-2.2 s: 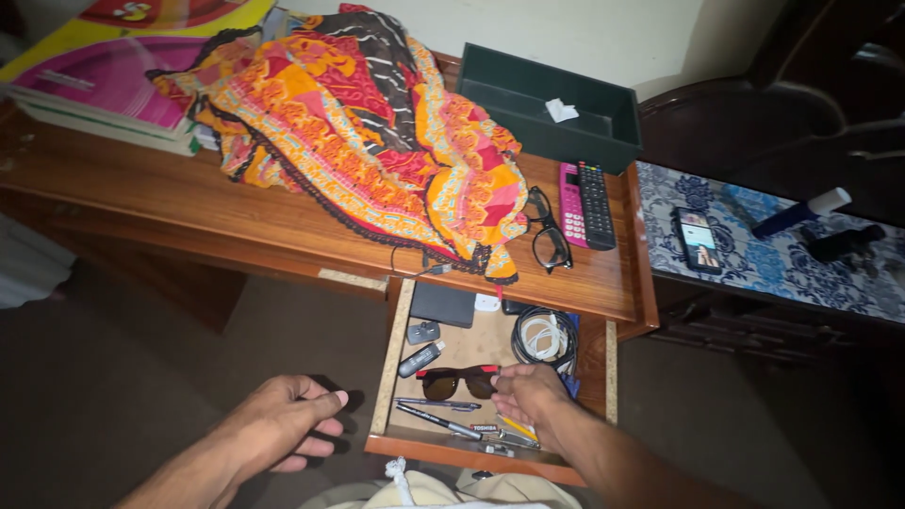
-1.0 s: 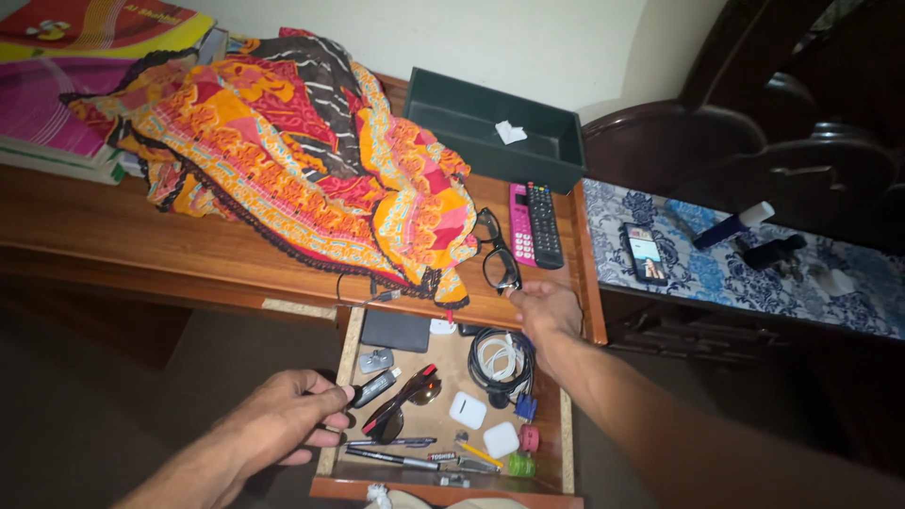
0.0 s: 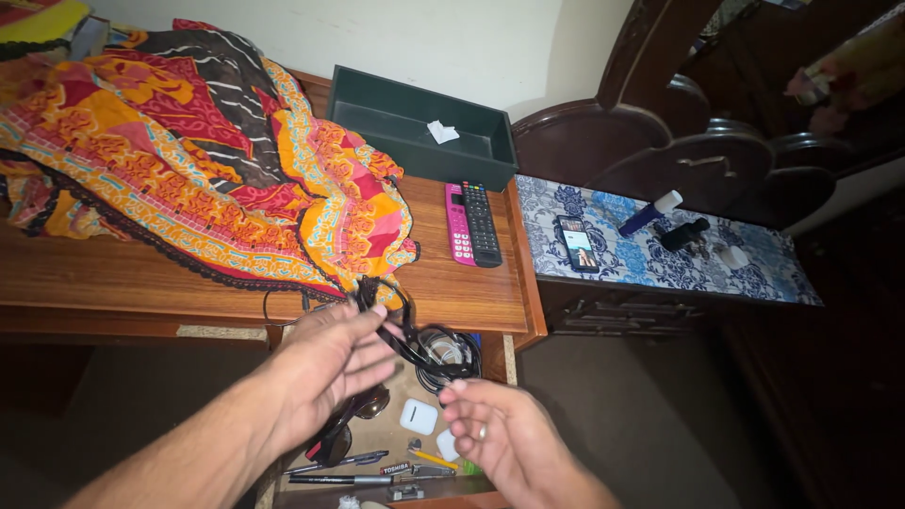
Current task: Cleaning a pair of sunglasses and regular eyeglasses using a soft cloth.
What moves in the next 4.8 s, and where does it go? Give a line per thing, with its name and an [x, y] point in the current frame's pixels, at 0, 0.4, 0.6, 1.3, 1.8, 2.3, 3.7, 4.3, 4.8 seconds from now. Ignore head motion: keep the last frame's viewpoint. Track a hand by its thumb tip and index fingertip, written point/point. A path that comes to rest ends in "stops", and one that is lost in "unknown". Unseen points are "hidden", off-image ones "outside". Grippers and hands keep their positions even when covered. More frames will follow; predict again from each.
black-framed clear eyeglasses: [406, 335] [312, 332] [306, 326] [347, 331] [346, 315] [378, 257] [349, 144] [348, 190] [365, 181]
orange and red patterned cloth: [205, 158] [205, 158] [205, 158] [205, 158] [205, 158] [205, 158] [182, 148] [185, 153] [180, 165]
left hand: [378, 311]/[378, 320] [280, 298]/[287, 307] [285, 295]/[278, 300] [331, 314]/[319, 291] [341, 288]/[367, 291] [352, 184]/[361, 169] [335, 109]/[361, 111] [374, 158]/[350, 182] [348, 168]/[363, 171]
right hand: [464, 385]/[451, 397] [400, 315]/[398, 317] [348, 280]/[351, 288] [333, 342]/[355, 321] [434, 216]/[428, 227] [429, 202]/[411, 212] [349, 172]/[333, 173] [388, 141]/[360, 139] [441, 150]/[432, 151]

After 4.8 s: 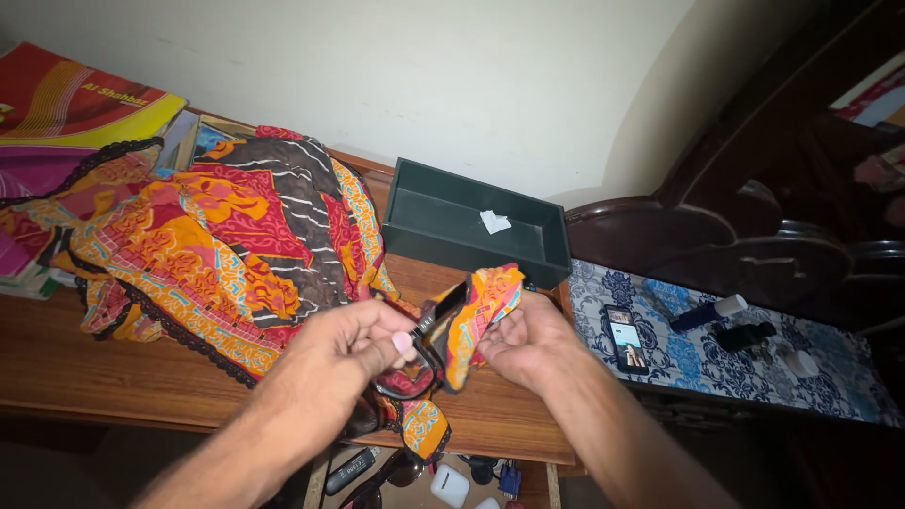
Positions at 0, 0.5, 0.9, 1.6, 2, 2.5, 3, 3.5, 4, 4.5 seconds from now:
black-framed clear eyeglasses: [421, 344] [383, 345] [446, 351] [410, 350] [416, 367] [396, 365] [385, 383] [400, 350] [396, 282] [421, 277]
left hand: [408, 346]/[422, 343] [374, 267]/[385, 273] [421, 336]/[420, 317] [402, 337]/[418, 355] [414, 342]/[427, 367] [392, 356]/[403, 373] [395, 343]/[403, 359] [404, 334]/[414, 353] [378, 289]/[385, 283] [406, 292]/[413, 286]
right hand: [498, 285]/[488, 285] [422, 298]/[397, 281] [456, 285]/[434, 291] [435, 318]/[424, 297] [447, 284]/[421, 309] [441, 323]/[436, 319] [432, 306]/[412, 330] [467, 322]/[441, 308] [422, 365]/[406, 334] [414, 340]/[399, 335]

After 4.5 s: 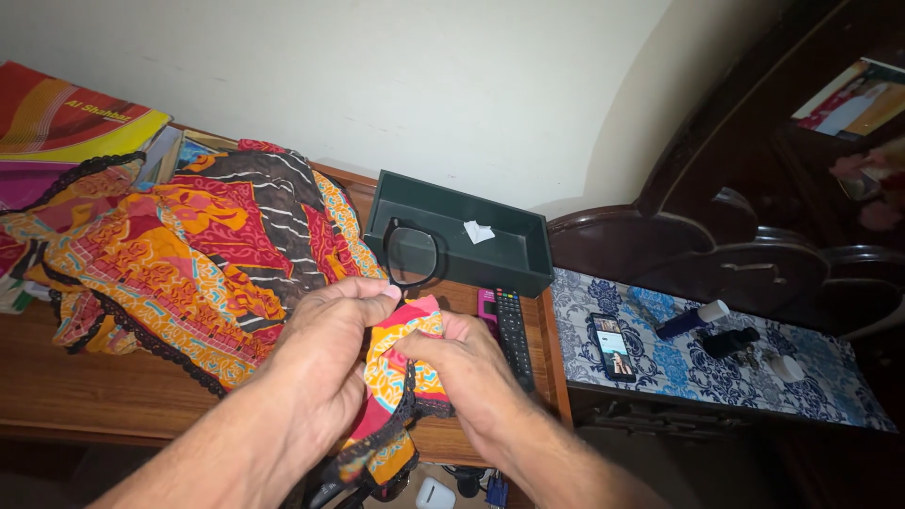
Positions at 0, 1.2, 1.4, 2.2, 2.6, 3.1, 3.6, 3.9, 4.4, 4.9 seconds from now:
black-framed clear eyeglasses: [406, 279] [387, 266] [407, 270] [418, 307] [422, 307] [427, 290] [423, 281] [425, 286] [424, 307] [409, 302]
left hand: [391, 294]/[398, 287] [374, 262]/[387, 268] [397, 271]/[405, 289] [416, 293]/[415, 319] [413, 289]/[417, 305] [427, 273]/[419, 303] [425, 261]/[421, 290] [427, 271]/[423, 293] [434, 283]/[421, 307] [428, 278]/[419, 305]
right hand: [400, 341]/[385, 336] [454, 293]/[425, 299] [467, 281]/[433, 276] [456, 289]/[432, 283] [447, 285]/[419, 282] [474, 301]/[451, 294] [492, 272]/[456, 272] [486, 258]/[456, 264] [462, 269]/[431, 276] [444, 292]/[426, 295]

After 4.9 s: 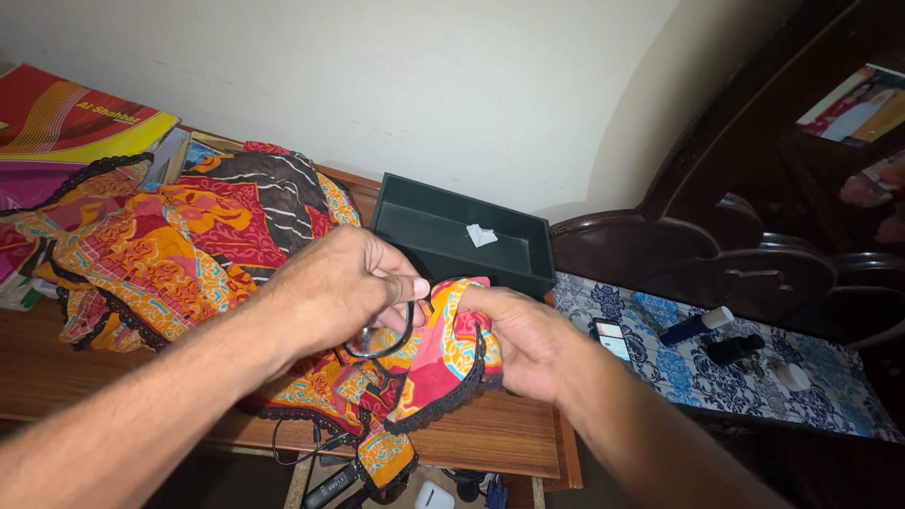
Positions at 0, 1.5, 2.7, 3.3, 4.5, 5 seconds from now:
black-framed clear eyeglasses: [412, 305] [428, 317] [430, 313] [415, 286] [413, 311] [406, 326]
left hand: [430, 282]/[421, 309] [443, 286]/[430, 311] [423, 286]/[427, 306] [421, 265]/[416, 293] [414, 302]/[411, 316] [412, 296]/[412, 311]
right hand: [447, 296]/[428, 299] [470, 280]/[441, 275] [461, 260]/[445, 268] [447, 281]/[425, 274] [452, 298]/[434, 284] [446, 285]/[425, 291]

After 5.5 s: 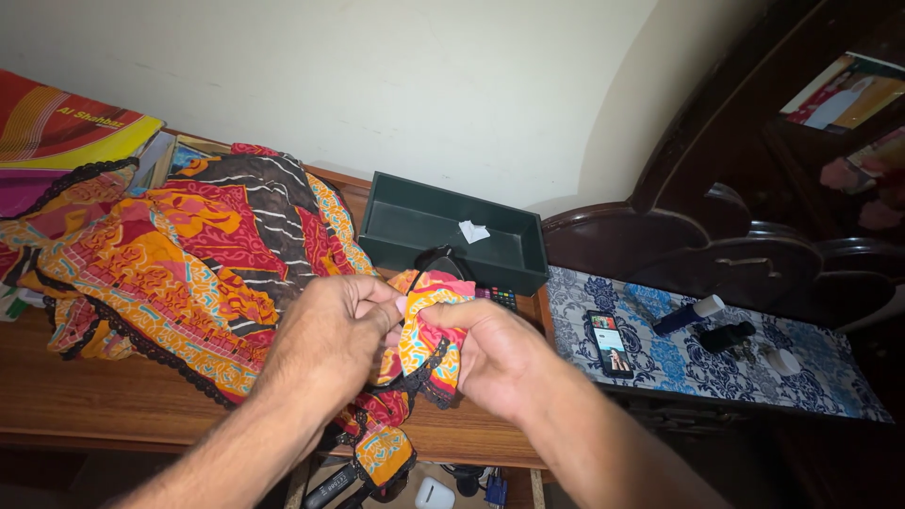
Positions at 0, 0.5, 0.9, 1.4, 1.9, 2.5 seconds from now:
black-framed clear eyeglasses: [416, 290] [420, 285] [399, 310] [411, 313] [412, 299] [404, 311]
left hand: [405, 302]/[404, 321] [398, 302]/[402, 319] [400, 301]/[397, 330] [416, 301]/[416, 327] [416, 285]/[411, 311] [407, 283]/[404, 316]
right hand: [424, 309]/[401, 298] [420, 301]/[403, 301] [426, 299]/[403, 302] [434, 293]/[417, 284] [442, 287]/[425, 287] [443, 282]/[415, 286]

